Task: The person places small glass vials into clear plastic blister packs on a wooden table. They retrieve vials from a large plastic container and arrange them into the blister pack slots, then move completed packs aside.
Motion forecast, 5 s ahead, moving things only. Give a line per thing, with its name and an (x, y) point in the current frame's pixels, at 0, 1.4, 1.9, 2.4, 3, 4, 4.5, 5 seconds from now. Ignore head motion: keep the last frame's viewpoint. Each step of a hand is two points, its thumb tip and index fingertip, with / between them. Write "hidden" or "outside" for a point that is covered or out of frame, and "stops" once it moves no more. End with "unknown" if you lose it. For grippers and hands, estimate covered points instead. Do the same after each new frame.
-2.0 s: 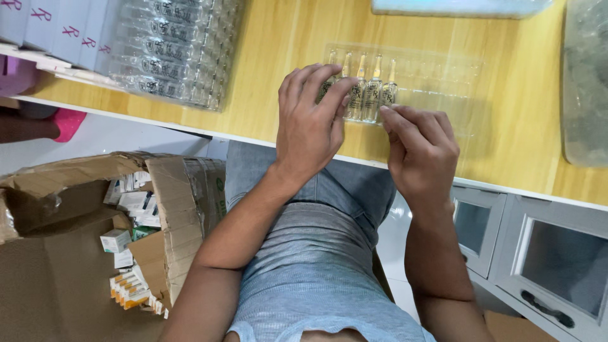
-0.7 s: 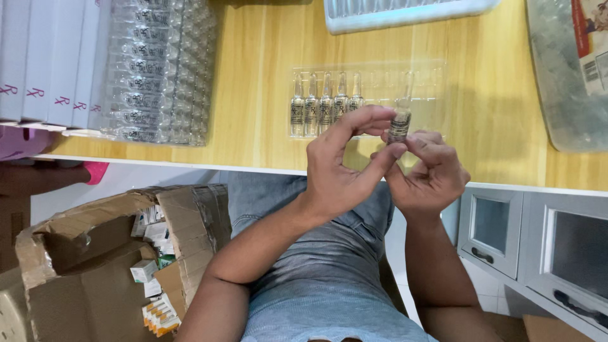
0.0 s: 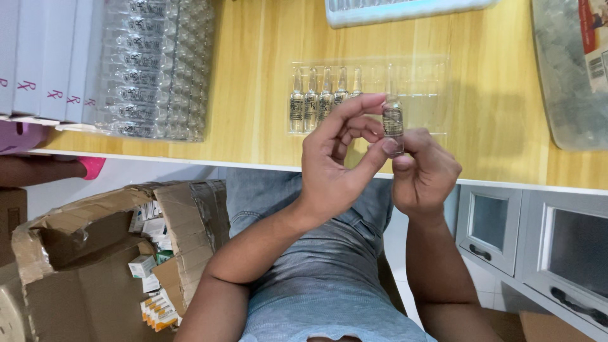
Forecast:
small glass vial with black print: (392, 121) (379, 104) (375, 103) (367, 84) stops
left hand: (391, 148)/(378, 98) (345, 133)/(326, 100) (345, 131)/(338, 101) (347, 149)/(336, 118) (345, 127)/(338, 92) (327, 120)/(330, 82) (323, 107)/(319, 73) (319, 121)/(318, 90)
right hand: (396, 148)/(392, 141) (372, 134)/(371, 122) (371, 130)/(370, 120) (361, 137)/(362, 114) (358, 121)/(352, 94) (373, 103)/(364, 68) (367, 99)/(362, 56) (376, 105)/(365, 68)

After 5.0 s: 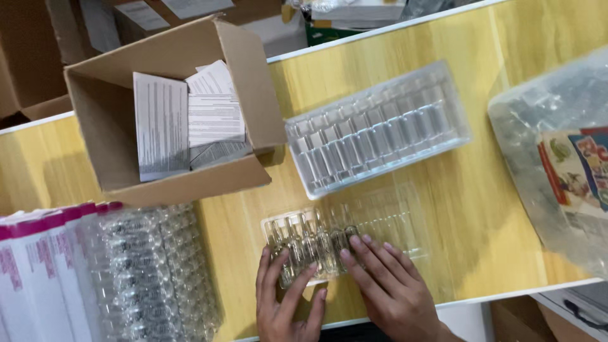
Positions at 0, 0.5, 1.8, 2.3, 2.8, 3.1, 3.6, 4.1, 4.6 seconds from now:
left hand: (319, 294)/(311, 272) (319, 300)/(310, 275) (363, 321)/(366, 311) outside outside (564, 248)/(571, 239) (605, 247)/outside (577, 229)/(577, 219) (583, 225)/(582, 214)
right hand: (371, 281)/(352, 256) (363, 286)/(348, 263) (381, 331)/(386, 315) outside outside outside outside outside outside

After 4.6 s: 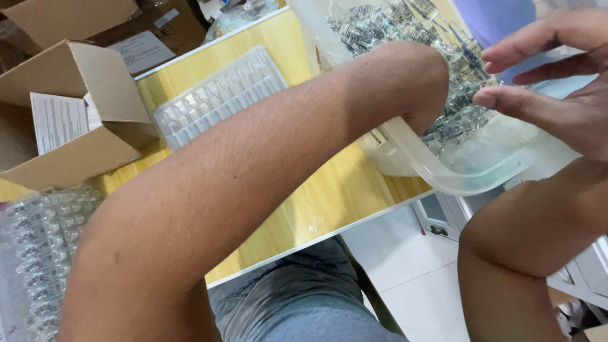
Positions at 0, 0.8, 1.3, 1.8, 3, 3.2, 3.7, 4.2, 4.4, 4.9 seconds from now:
small glass vial with black print: hidden hidden hidden (184, 177) (194, 218) (199, 216) (197, 207) (203, 204) (205, 204) (197, 208)
small glass vial with black print: hidden hidden hidden (217, 193) (209, 207) (208, 201) (195, 195) (207, 204) stops
left hand: (419, 119)/(418, 111) (433, 96)/(427, 87) (426, 49)/(414, 25) (167, 199)/(192, 172) (178, 226)/(189, 208) (184, 223)/(196, 204) (184, 216)/(195, 198) (192, 212)/(202, 195) (194, 212)/(205, 193) (199, 216)/(199, 193)
right hand: (480, 92)/(495, 59) (525, 69)/(522, 31) outside (335, 264)/(339, 235) (211, 196)/(209, 193) (217, 187)/(213, 176) (207, 223)/(185, 197) (212, 230)/(176, 201) stops

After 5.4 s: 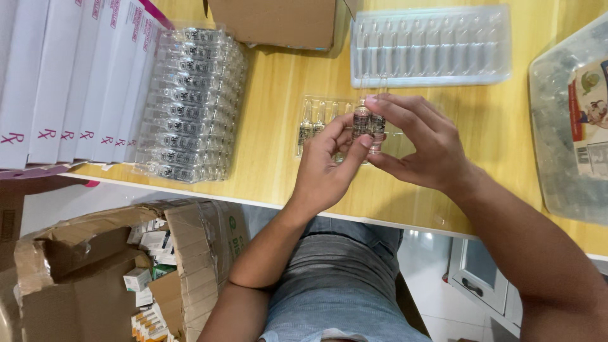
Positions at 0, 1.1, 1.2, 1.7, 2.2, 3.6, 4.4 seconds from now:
small glass vial with black print: (361, 121) (374, 140) (370, 140) (365, 136) (367, 140) (361, 133) (367, 131)
small glass vial with black print: (378, 123) (390, 140) (385, 140) (382, 140) (387, 143) (397, 121) (390, 130)
left hand: (368, 138)/(370, 115) (342, 172)/(300, 109) (343, 172)/(301, 110) (372, 154)/(358, 127) (363, 152)/(362, 124) (373, 165)/(375, 139) (373, 164)/(375, 145)
right hand: (365, 148)/(371, 103) (376, 168)/(374, 124) (373, 170)/(370, 125) (367, 163)/(368, 122) (367, 164)/(371, 127) (388, 153)/(387, 107) (384, 166)/(379, 118)

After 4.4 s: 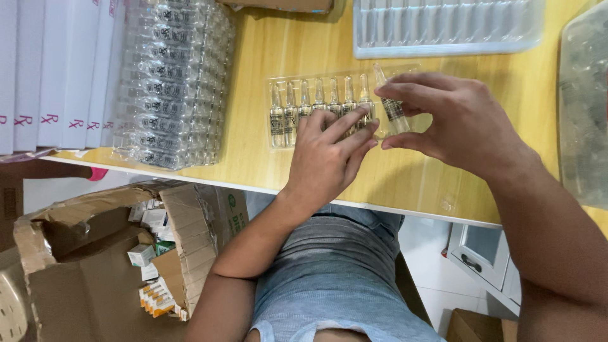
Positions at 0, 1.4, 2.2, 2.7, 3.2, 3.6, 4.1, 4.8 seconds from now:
small glass vial with black print: (392, 106) (340, 119) (384, 113) (372, 108) (371, 109) (382, 104) (528, 138) hidden
left hand: (373, 146)/(375, 124) (356, 150)/(336, 130) (366, 147)/(367, 129) (365, 149)/(364, 140) (367, 149)/(364, 140) (373, 144)/(370, 133) (598, 217)/outside outside
right hand: (385, 148)/(381, 93) (351, 157)/(349, 123) (388, 140)/(382, 93) (380, 139)/(378, 116) (380, 137)/(378, 121) (382, 127)/(383, 110) outside outside

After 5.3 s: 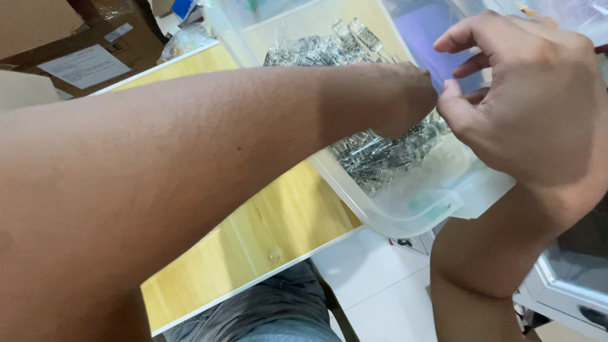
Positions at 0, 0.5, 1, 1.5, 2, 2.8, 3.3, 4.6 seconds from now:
left hand: (394, 119)/(398, 118) (382, 101)/(388, 95) (396, 115)/(388, 115) (422, 117)/(415, 122) (435, 102)/(424, 101) (438, 117)/(429, 124) (414, 139)/(411, 139) (435, 143)/(456, 120)
right hand: (457, 76)/(454, 51) (465, 63)/(461, 35) (453, 71)/(456, 37) (458, 71)/(459, 23) (484, 56)/(468, 23) (483, 52)/(471, 5) (479, 55)/(466, 10) (486, 66)/(474, 15)

